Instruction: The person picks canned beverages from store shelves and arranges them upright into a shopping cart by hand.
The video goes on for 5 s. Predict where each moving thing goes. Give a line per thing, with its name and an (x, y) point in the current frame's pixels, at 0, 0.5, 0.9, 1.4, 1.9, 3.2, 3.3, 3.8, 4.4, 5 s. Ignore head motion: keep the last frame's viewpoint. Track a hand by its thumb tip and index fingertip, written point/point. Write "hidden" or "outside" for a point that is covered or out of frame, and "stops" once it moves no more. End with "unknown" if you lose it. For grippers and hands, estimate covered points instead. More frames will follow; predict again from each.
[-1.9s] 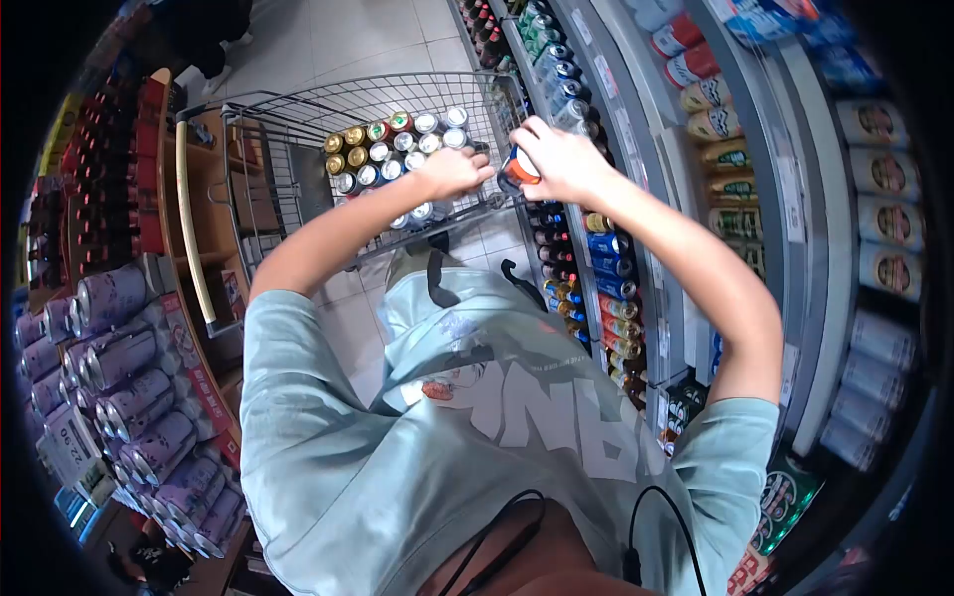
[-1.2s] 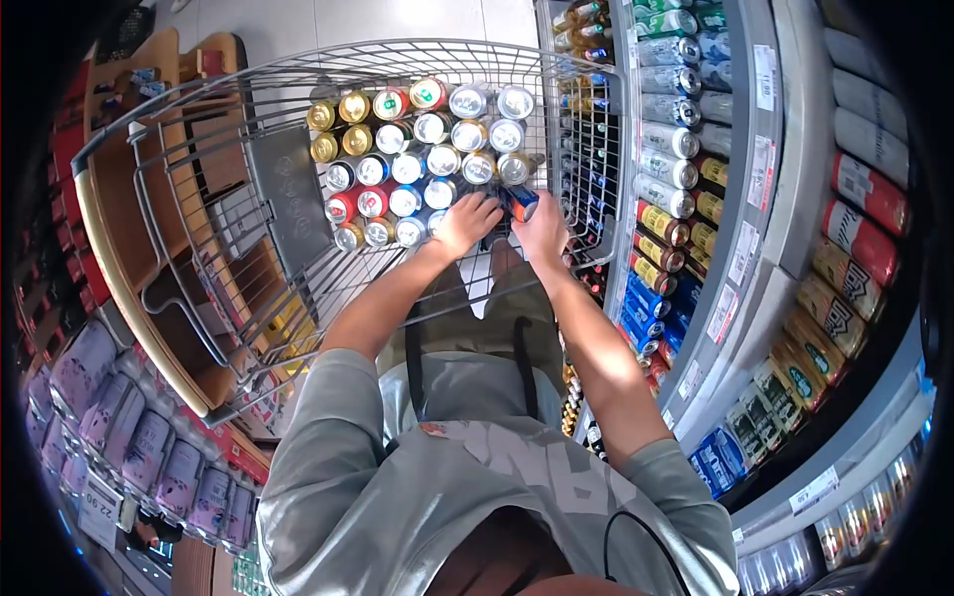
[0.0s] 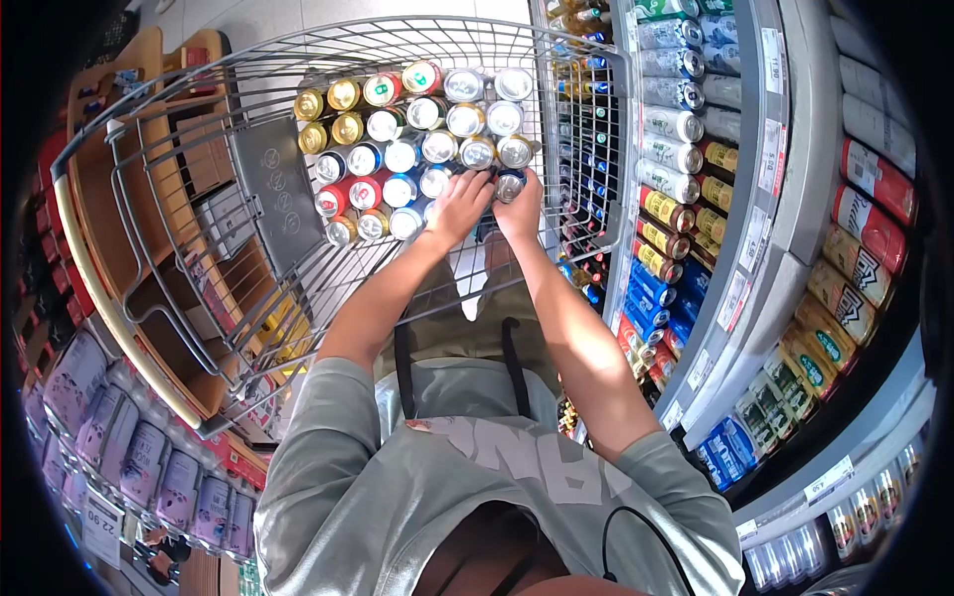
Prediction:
wire shopping cart: (373, 179) (373, 179) (373, 179) (373, 179) (373, 179) (366, 166) (369, 161) (367, 145) (368, 141) (372, 136)
blue and orange beer can: (508, 186) (501, 153) stops
left hand: (480, 202)/(490, 184) (462, 235)/(463, 223) (511, 300)/(509, 294) (590, 469)/(589, 459) (583, 455)/(575, 442) (186, 285)/(169, 298) (189, 270)/(186, 281) (190, 232)/(194, 248) (189, 211)/(195, 218) (187, 207)/(189, 215)
right hand: (496, 197)/(528, 169) (543, 216)/(552, 202) (527, 297)/(516, 304) (604, 449)/(591, 464) (593, 441)/(582, 452) unknown

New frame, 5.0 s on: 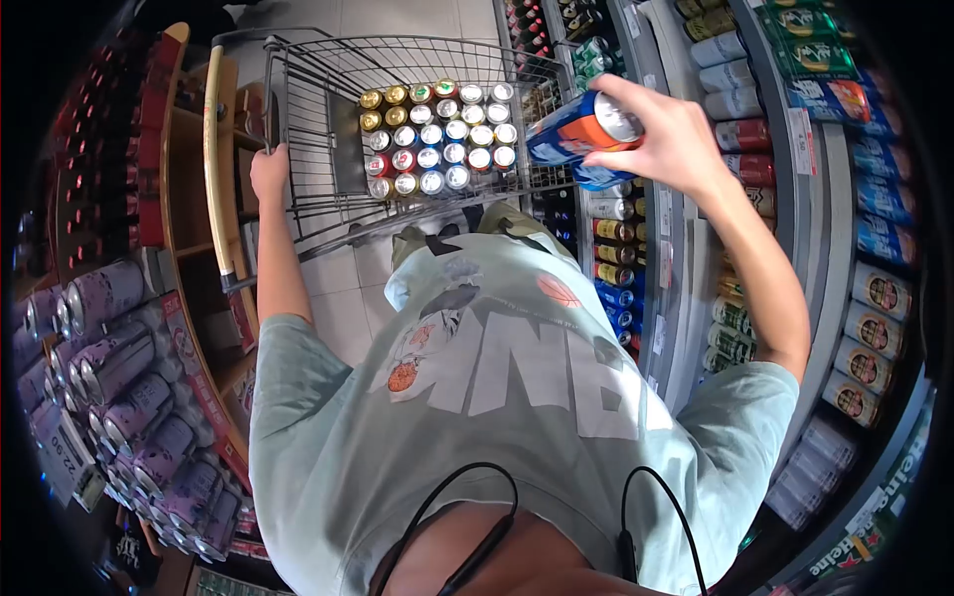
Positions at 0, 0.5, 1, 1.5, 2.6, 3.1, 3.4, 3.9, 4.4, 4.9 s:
wire shopping cart: (410, 142) (411, 136) (411, 136) (411, 136) (411, 136) (422, 127) (421, 115) (416, 105) (425, 97) (410, 104)
pair of blue and orange beer cans: (584, 142) (501, 156) (480, 161) (478, 165) (500, 147) stops
blue and orange beer can: (832, 100) (832, 100) (832, 100) (832, 100) (832, 100) (832, 100) (832, 100) (832, 100) (832, 100) (844, 156)
left hand: (282, 145)/(275, 155) (380, 185)/(369, 169) (472, 182)/(463, 164) (483, 187)/(462, 176) (476, 186)/(464, 182) (463, 217)/(442, 209) (462, 208)/(438, 200) (454, 200)/(427, 186) (466, 187)/(438, 188) (455, 184)/(447, 177)
right hand: (596, 157)/(597, 83) (508, 177)/(492, 143) (491, 184)/(471, 162) (490, 181)/(471, 167) (518, 143)/(516, 142) (528, 188)/(527, 186) (527, 179)/(527, 181) (538, 144)/(536, 151) (812, 138)/(820, 137) (848, 147)/(857, 158)

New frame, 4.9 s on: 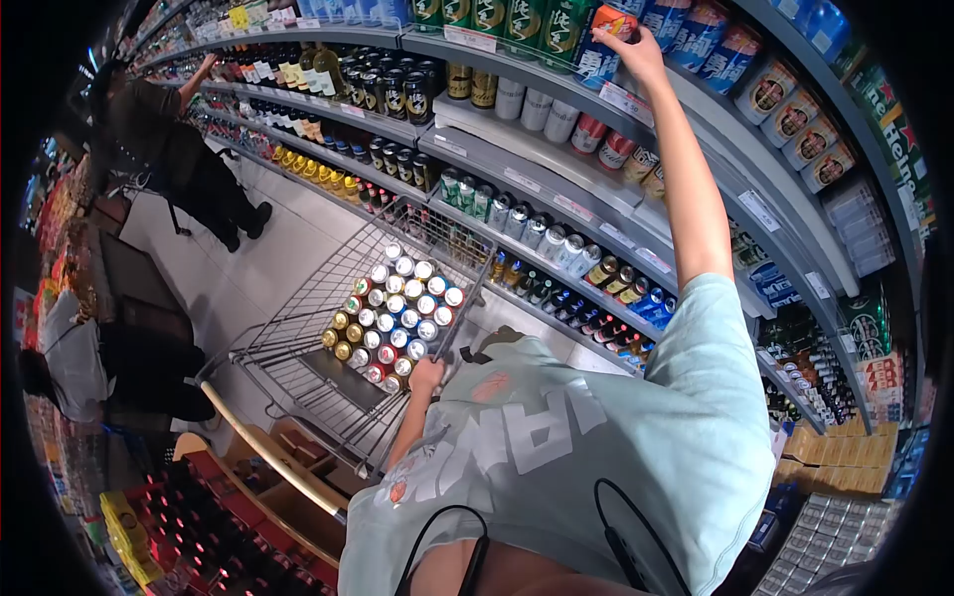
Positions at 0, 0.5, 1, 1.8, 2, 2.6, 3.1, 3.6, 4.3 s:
wire shopping cart: (365, 335) (363, 357) (353, 326) (361, 320) (360, 321) (359, 322) (360, 325) (359, 330) (364, 337)
blue and orange beer can: (605, 45) (628, 38) (451, 195) (407, 236) stops
left hand: (442, 358)/(434, 357) (436, 375)/(429, 370) (331, 403)/(310, 396) (307, 416)/(306, 419) (307, 416)/(305, 419) (308, 417)/(305, 420) (307, 416)/(305, 419) (303, 413)/(306, 418) (297, 409)/(303, 413)
right hand: (599, 34)/(615, 24) (613, 50)/(645, 24) (452, 213)/(442, 170) (406, 240)/(402, 224) (403, 242)/(398, 225) (403, 243)/(397, 224) (404, 244)/(397, 221) (435, 232)/(431, 212) (555, 173)/(551, 158)

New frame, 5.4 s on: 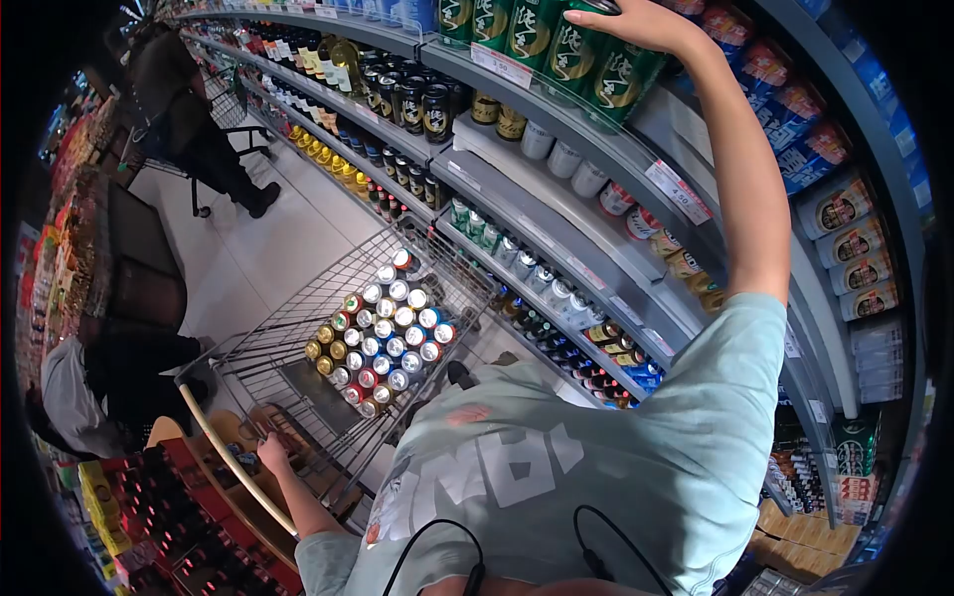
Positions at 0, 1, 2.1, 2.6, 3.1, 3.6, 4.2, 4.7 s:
wire shopping cart: (350, 350) (348, 359) (339, 373) (343, 367) stops
pair of green beer cans: (599, 63) (598, 67) (423, 285) (428, 267) (421, 273) stops
right hand: (569, 16)/outside (569, 31)/(595, 5) (401, 287)/(412, 243) (416, 278)/(417, 251) (414, 280)/(412, 257) (410, 282)/(409, 258) (417, 271)/(420, 252) (451, 274)/(450, 282)

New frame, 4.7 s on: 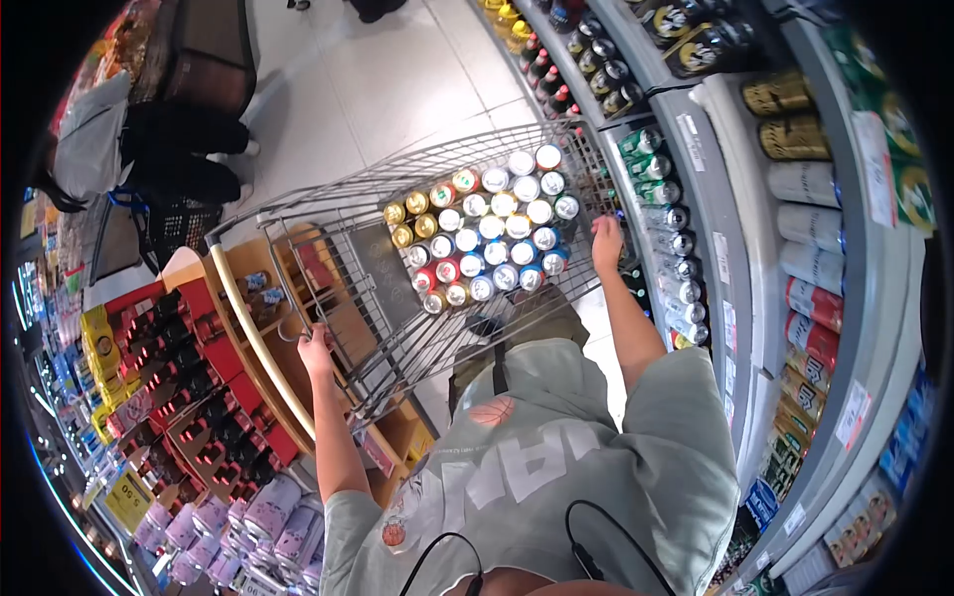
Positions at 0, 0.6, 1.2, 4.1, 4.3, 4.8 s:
wire shopping cart: (432, 261) (429, 265) (426, 281) (408, 286) (416, 283) (428, 261)
pair of green beer cans: (902, 164) (902, 164) (902, 164) (723, 518) (646, 370) (595, 243)
right hand: (602, 218)/(595, 223) (625, 334)/(617, 333) (673, 427)/(661, 420) (801, 492)/(892, 407) (650, 339)/(722, 291) (585, 249)/(618, 222)

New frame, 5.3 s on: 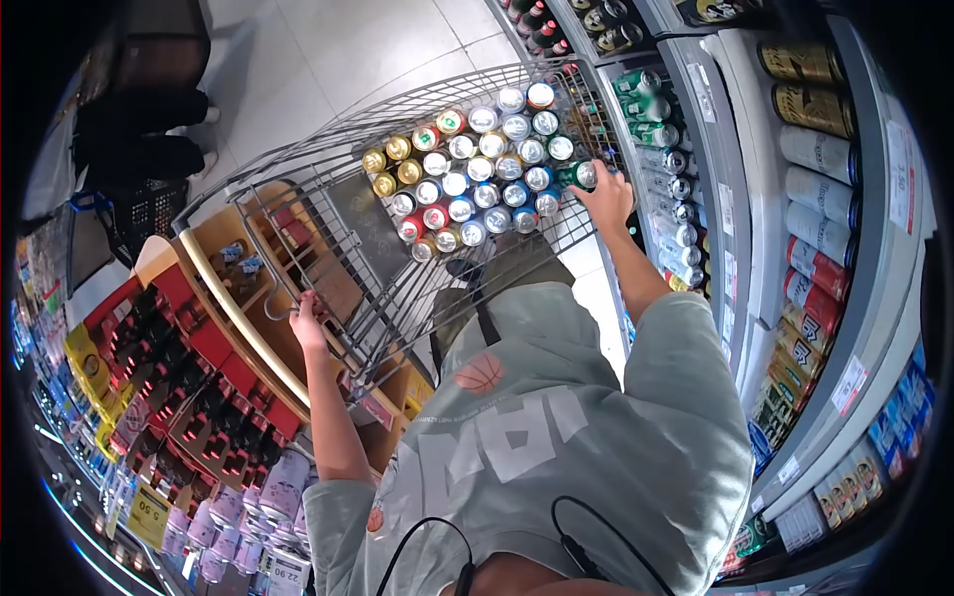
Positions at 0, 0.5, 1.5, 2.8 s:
pair of green beer cans: (583, 176) (583, 165) (566, 186) (566, 186)
right hand: (572, 188)/(593, 162) (568, 175)/(593, 156) (519, 110)/(518, 95) (515, 104)/(507, 98)

